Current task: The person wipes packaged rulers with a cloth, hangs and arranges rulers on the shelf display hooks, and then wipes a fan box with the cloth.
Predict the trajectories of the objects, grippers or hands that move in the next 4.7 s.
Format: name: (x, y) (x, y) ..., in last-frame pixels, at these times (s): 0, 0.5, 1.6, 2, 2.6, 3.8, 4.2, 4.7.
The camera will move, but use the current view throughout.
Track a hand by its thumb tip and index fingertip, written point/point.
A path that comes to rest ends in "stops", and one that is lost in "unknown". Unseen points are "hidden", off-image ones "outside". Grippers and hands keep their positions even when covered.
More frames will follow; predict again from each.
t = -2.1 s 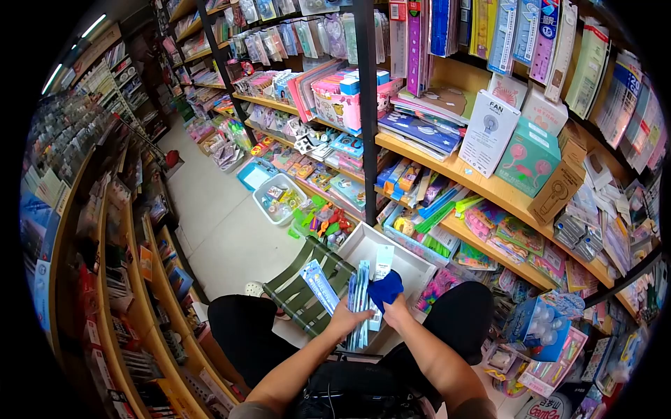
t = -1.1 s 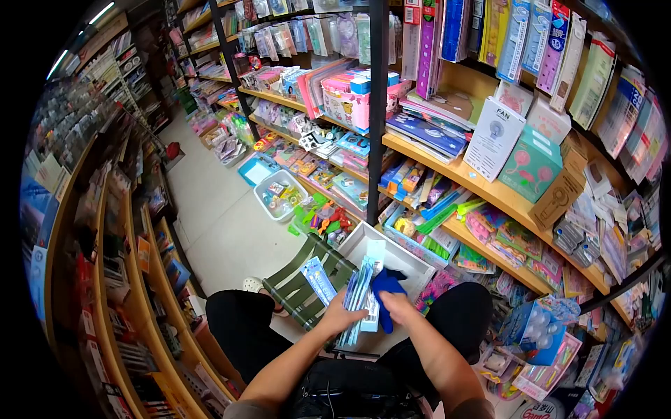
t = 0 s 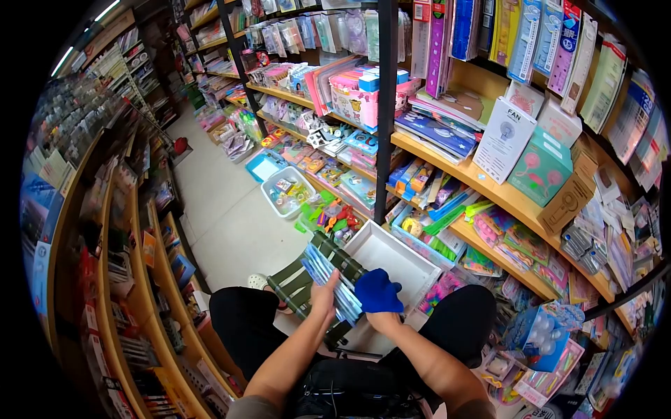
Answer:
blue cloth: (377, 292) (375, 293) (373, 296) (383, 300) (406, 278) (409, 275) (401, 280) (371, 307)
bunch of light blue packaged rulers: (329, 281) (306, 291) (321, 286) (322, 279) (352, 268) (366, 279) (339, 264) (314, 254)
left hand: (335, 271)/(331, 270) (314, 284)/(310, 285) (334, 285)/(320, 284) (346, 283)/(337, 282) (356, 302)/(355, 293) (370, 315)/(371, 310) (351, 287)/(350, 291) (334, 272)/(332, 275)
right hand: (372, 297)/(364, 285) (359, 309)/(361, 302) (358, 292)/(357, 289) (374, 289)/(373, 284) (428, 261)/(414, 250) (403, 266)/(396, 265) (391, 269)/(388, 266) (358, 311)/(356, 305)

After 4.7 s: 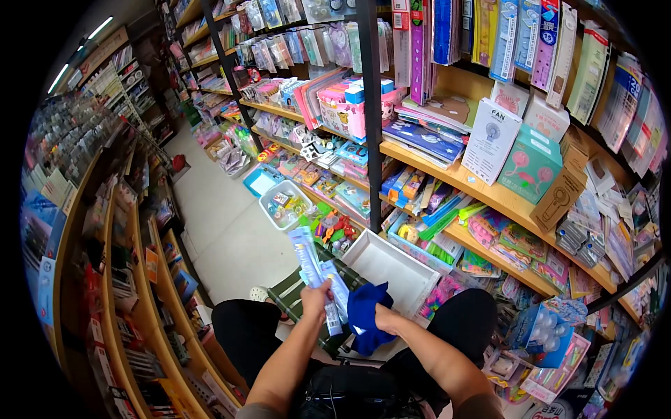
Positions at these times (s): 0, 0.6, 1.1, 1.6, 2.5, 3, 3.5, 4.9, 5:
blue cloth: (368, 313) (367, 311) (379, 304) (402, 277) (369, 307) (366, 305) (390, 285) (375, 306) (375, 305)
bunch of light blue packaged rulers: (309, 264) (294, 273) (361, 282) (363, 282) (301, 263) (333, 277) (325, 296) stops
left hand: (330, 281)/(329, 284) (300, 287)/(306, 291) (368, 311)/(365, 305) (366, 308)/(365, 303) (319, 280)/(316, 282) (330, 293)/(332, 296) (374, 318)/(375, 320) (296, 278)/(304, 281) (298, 286)/(304, 292)
right hand: (356, 318)/(353, 312) (362, 303)/(358, 306) (376, 289)/(375, 289) (400, 265)/(395, 265) (358, 315)/(356, 312) (363, 295)/(358, 298) (402, 273)/(402, 269) (370, 306)/(368, 303) (371, 298)/(367, 295)

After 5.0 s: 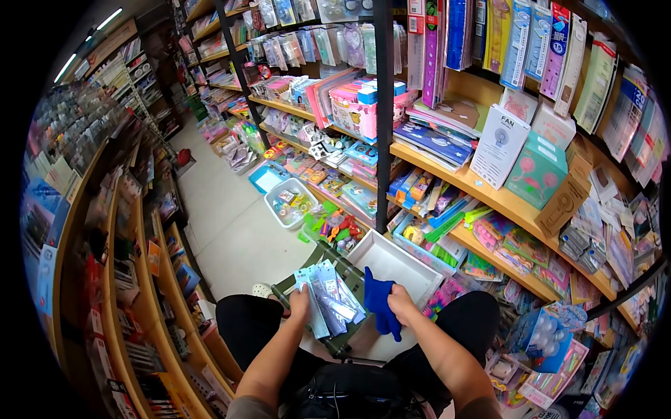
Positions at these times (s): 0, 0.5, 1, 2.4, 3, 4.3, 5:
blue cloth: (381, 304) (363, 298) (363, 300) (348, 298) (305, 270) hidden hidden
bunch of light blue packaged rulers: (328, 297) (326, 296) (326, 293) (281, 287) (271, 284) (396, 282) (488, 271)
left hand: (304, 284)/(309, 289) (324, 301)/(306, 298) (336, 290)/(330, 287) (274, 274)/(280, 276) (265, 277)/(272, 275) (391, 265)/(406, 267) (483, 263)/(490, 264)
right hand: (377, 297)/(373, 294) (357, 295)/(352, 292) (351, 303)/(348, 301) (371, 292)/(383, 287) (327, 264)/(340, 264) (402, 323)/(414, 290) (485, 298)/(500, 285)

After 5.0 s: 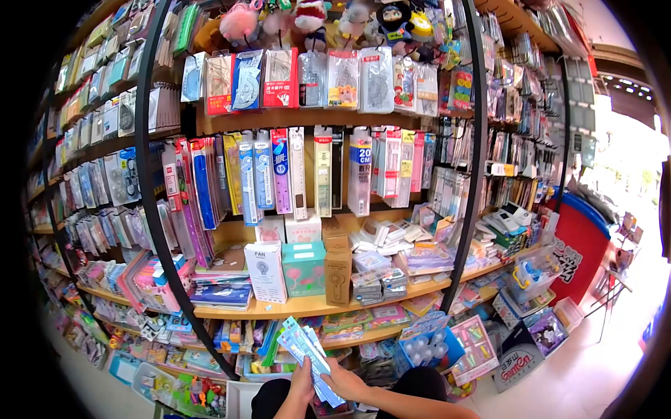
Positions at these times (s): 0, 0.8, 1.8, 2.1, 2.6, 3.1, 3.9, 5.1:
bunch of light blue packaged rulers: (310, 360) (339, 358) (282, 352) (288, 348) (284, 353) (290, 352) (327, 332) (277, 359)
teal packaged ruler: hidden hidden hidden hidden hidden hidden (328, 320) (391, 162)
left hand: (304, 357)/(312, 354) (334, 352)/(344, 352) (284, 358)/(293, 362) (293, 354)/(301, 356) (285, 359)/(293, 360) (292, 356)/(298, 358) (330, 333)/(335, 332) (289, 368)/(294, 368)
right hand: (322, 377)/(328, 362) (359, 347)/(364, 327) (402, 183)/(393, 188) (394, 181)/(379, 184) (410, 181)/(408, 178) (377, 230)/(378, 233) (341, 346)/(344, 335) (394, 176)/(396, 175)

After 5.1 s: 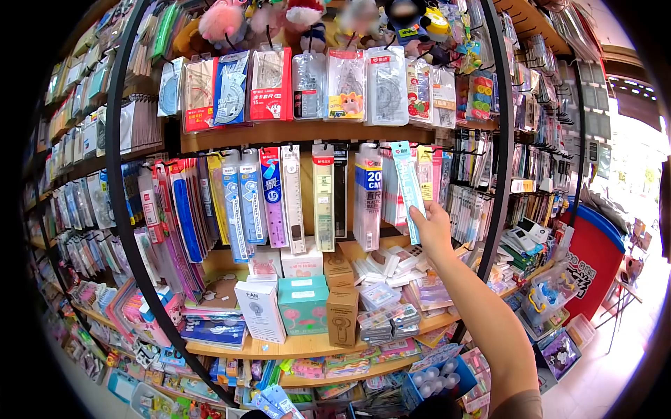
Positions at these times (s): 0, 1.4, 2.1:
bunch of light blue packaged rulers: (277, 403) (256, 402) (260, 400)
left hand: (290, 413)/(295, 412) (273, 413)/(279, 412) (275, 410)/(280, 409)
right hand: (412, 208)/(414, 206) (318, 144)/(316, 149) (317, 143)/(314, 150)

